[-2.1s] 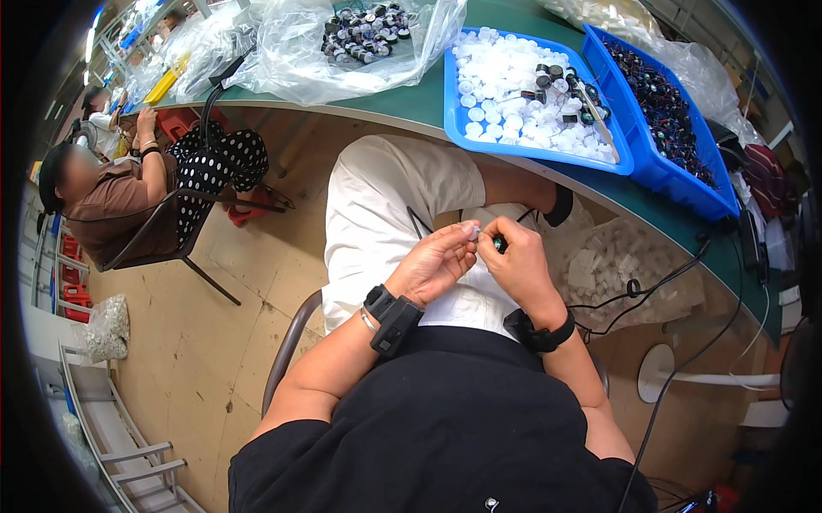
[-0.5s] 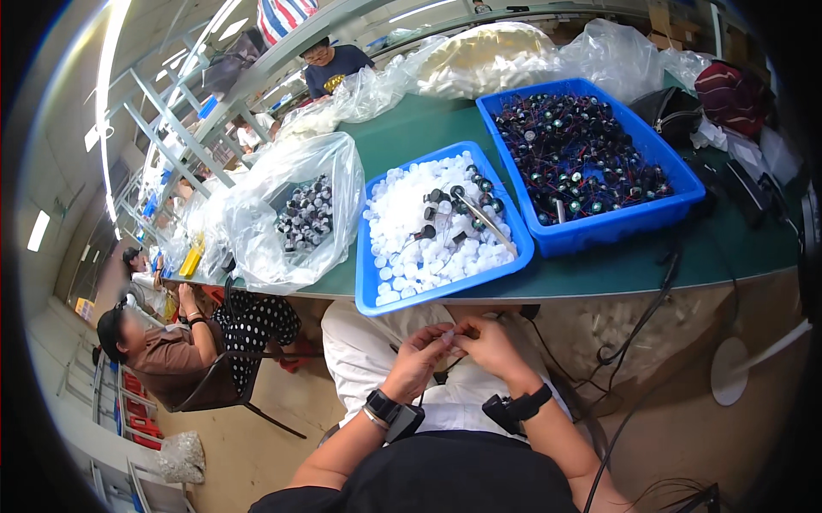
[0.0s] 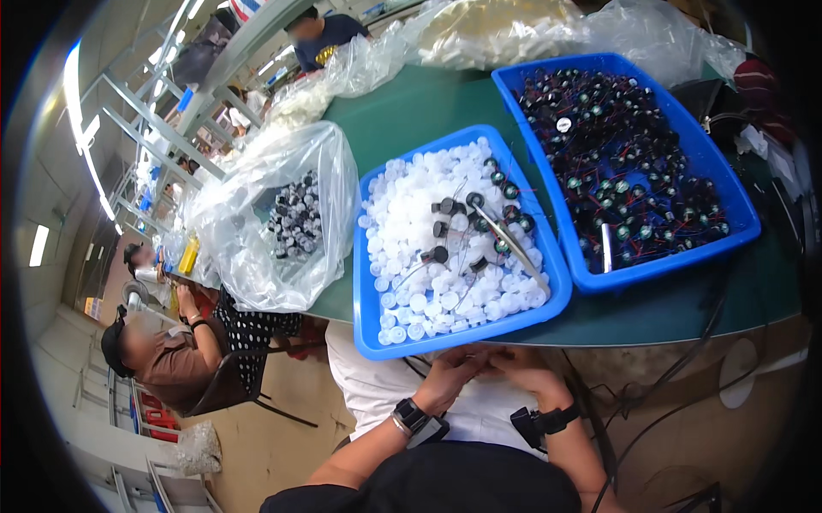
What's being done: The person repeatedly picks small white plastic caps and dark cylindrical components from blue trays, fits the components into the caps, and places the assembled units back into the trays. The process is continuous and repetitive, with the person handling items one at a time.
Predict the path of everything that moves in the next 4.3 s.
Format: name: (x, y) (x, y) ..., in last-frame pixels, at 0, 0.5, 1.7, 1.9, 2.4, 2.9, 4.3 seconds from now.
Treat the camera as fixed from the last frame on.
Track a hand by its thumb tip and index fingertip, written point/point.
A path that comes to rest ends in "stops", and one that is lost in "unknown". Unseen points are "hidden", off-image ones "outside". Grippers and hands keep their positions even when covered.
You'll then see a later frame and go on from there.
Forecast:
white plastic cap: (466, 358) (469, 359) (452, 370) (451, 373) (453, 368) (459, 366) (460, 366)
left hand: (486, 355)/(495, 347) (474, 366)/(463, 334) (442, 373)/(456, 366) (444, 374)/(459, 368) (451, 380)/(454, 363) stops
right hand: (493, 359)/(488, 349) (474, 360)/(475, 354) (454, 366)/(458, 362) (454, 367)/(459, 365) (455, 363)/(457, 363) stops

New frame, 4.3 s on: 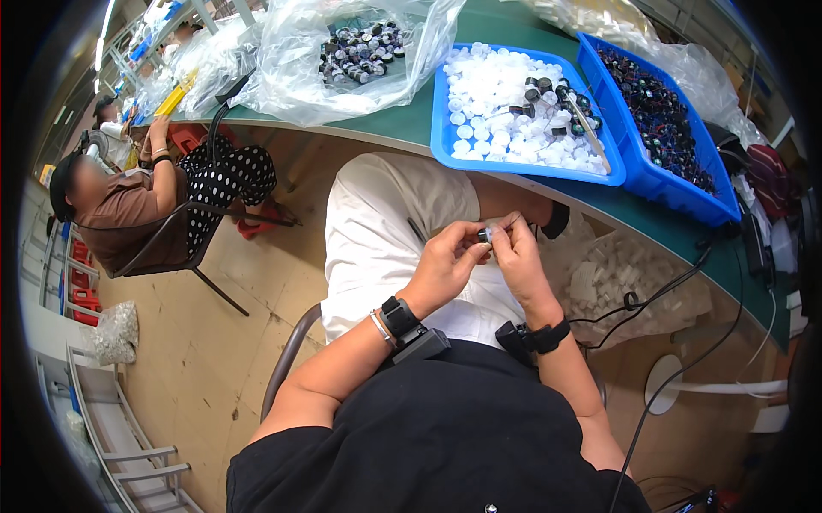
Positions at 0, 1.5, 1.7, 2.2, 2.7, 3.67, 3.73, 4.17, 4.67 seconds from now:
dark wired cylindrical component: hidden hidden hidden (565, 116) (546, 162) (502, 254) (501, 255) (497, 260) (496, 259)
left hand: (483, 246)/(484, 230) (396, 35)/(380, 19) (479, 120)/(479, 109) (492, 143)/(491, 134) (493, 110)/(489, 103) (439, 220)/(461, 220) (436, 218)/(459, 222) (437, 221)/(466, 229) (445, 226)/(470, 229)
right hand: (492, 226)/(491, 230) (529, 108)/(528, 96) (534, 114)/(537, 104) (542, 99)/(551, 104) (523, 169)/(526, 184) (483, 242)/(487, 244) (483, 244)/(487, 247) (478, 247)/(482, 249) unknown

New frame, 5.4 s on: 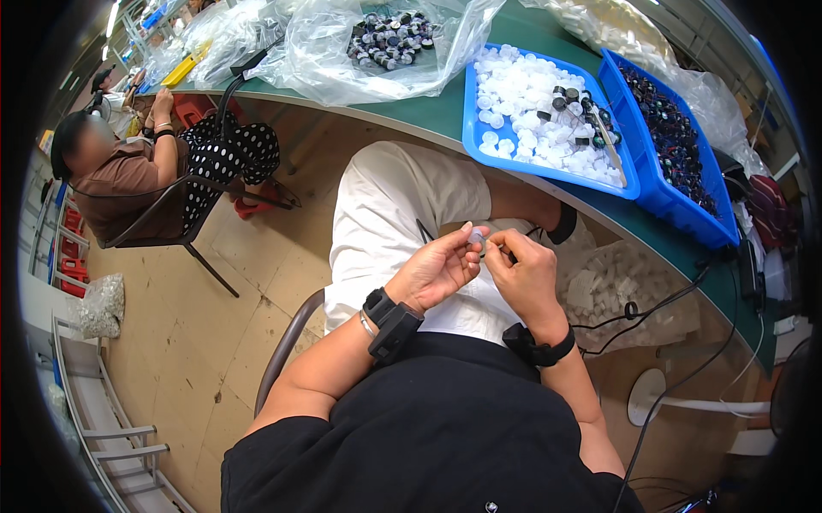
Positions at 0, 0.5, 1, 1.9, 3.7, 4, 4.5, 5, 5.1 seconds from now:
white plastic cap: (475, 236) (478, 235) (479, 236) (479, 240) (490, 237) (486, 243) (497, 236) stops
dark wired cylindrical component: (510, 256) (507, 253) (505, 253) (506, 254) hidden (487, 249) (488, 237) stops
left hand: (466, 225)/(486, 232) (467, 226)/(483, 232) (467, 226)/(481, 234) (473, 232)/(484, 241) (490, 243)/(487, 237) (478, 232)/(491, 245) (487, 251)/(488, 231) stops
right hand: (494, 244)/(496, 244) (490, 242)/(493, 240) (491, 243)/(495, 242) (491, 246)/(495, 248) (500, 233)/(500, 233) stops

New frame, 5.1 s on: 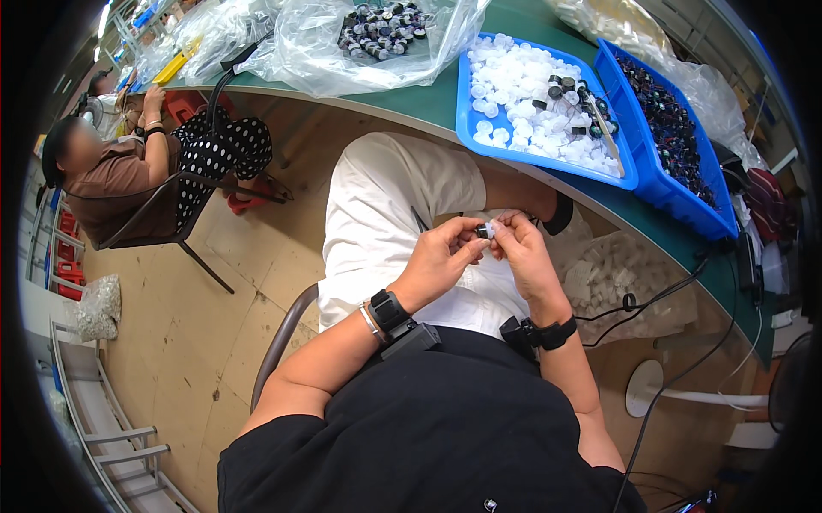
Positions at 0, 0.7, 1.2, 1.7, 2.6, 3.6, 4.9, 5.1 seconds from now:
white plastic cap: hidden hidden hidden hidden hidden (490, 76) (464, 225) (462, 221)
dark wired cylindrical component: (539, 104) (539, 104) (539, 104) (539, 104) hidden hidden (506, 247) (509, 247)
left hand: (480, 243)/(482, 225) (477, 227)/(485, 228) (473, 220)/(493, 231) (427, 14)/(415, 5) (499, 120)/(504, 105) (496, 86)/(496, 72) (450, 218)/(463, 210) (450, 218)/(462, 206)
right hand: (495, 223)/(491, 225) (500, 216)/(492, 223) (474, 244)/(484, 223) (547, 96)/(541, 85) (572, 96)/(566, 101) (547, 199)/(537, 191) (490, 234)/(496, 235) (491, 234)/(496, 237)

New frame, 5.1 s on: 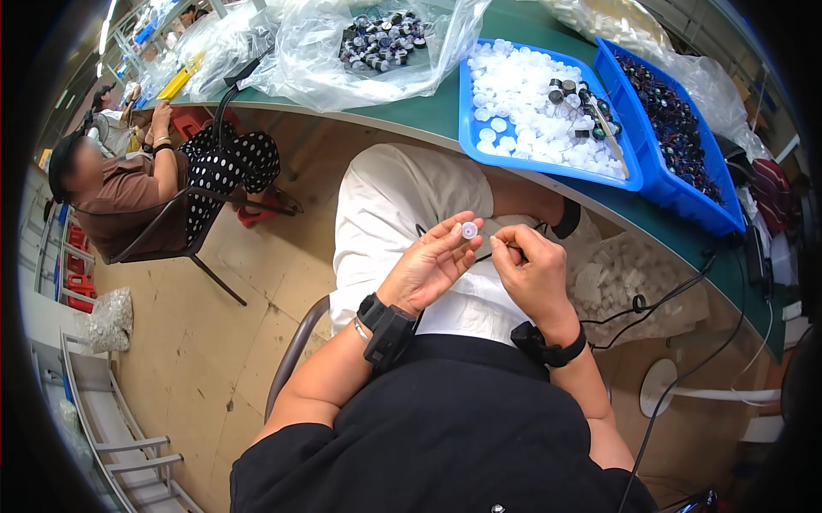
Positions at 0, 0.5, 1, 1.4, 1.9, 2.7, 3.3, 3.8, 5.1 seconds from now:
white plastic cap: (469, 230) (473, 232) (477, 236) (478, 239) (475, 236) (477, 237) (478, 241) (479, 241) (491, 241)
dark wired cylindrical component: (516, 254) (515, 254) (512, 254) (510, 252) (507, 249) (507, 251) (504, 252) hidden (491, 249)
left hand: (457, 228)/(468, 215) (461, 231)/(473, 217) (467, 236)/(478, 224) (470, 238)/(480, 227) (466, 235)/(476, 227) (466, 234)/(477, 231) (471, 240)/(481, 233) (478, 245)/(478, 226) (480, 244)/(490, 246)

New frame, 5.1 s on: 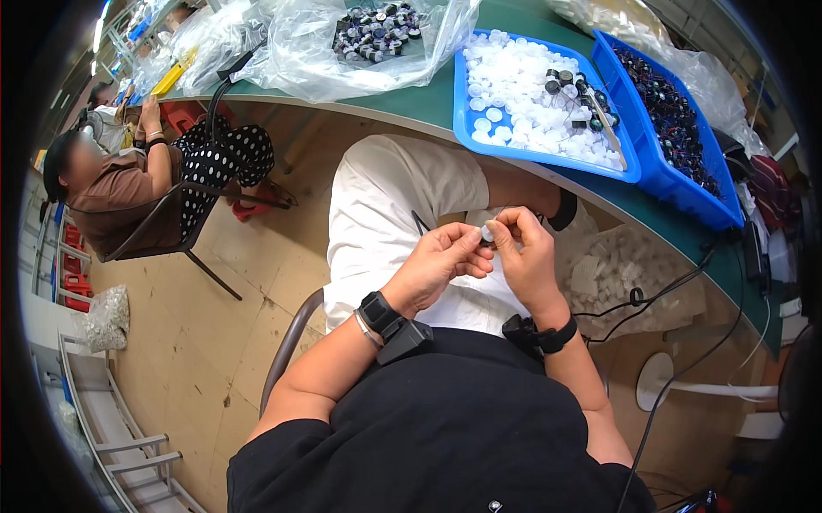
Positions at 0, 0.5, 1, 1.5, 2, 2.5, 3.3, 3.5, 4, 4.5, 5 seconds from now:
dark wired cylindrical component: (487, 241) (483, 231) (482, 231) (482, 229) (477, 226) (476, 226) (475, 234) (471, 232) (481, 236) hidden hidden
left hand: (475, 235)/(486, 238) (482, 242)/(483, 231) (484, 244)/(483, 229) (485, 237)/(487, 231) (478, 234)/(481, 230) (481, 236)/(479, 229) (463, 224)/(480, 232) (460, 221)/(484, 232) (468, 222)/(487, 236) (403, 14)/(384, 2) (513, 129)/(511, 121)
right hand: (492, 223)/(498, 224) (496, 218)/(494, 227) (494, 218)/(490, 231) (497, 215)/(492, 227) (492, 220)/(488, 224) (492, 220)/(484, 223) (490, 224)/(483, 218) (474, 239)/(475, 219) (477, 247)/(483, 227) (584, 114)/(588, 108) (586, 120)/(592, 114)

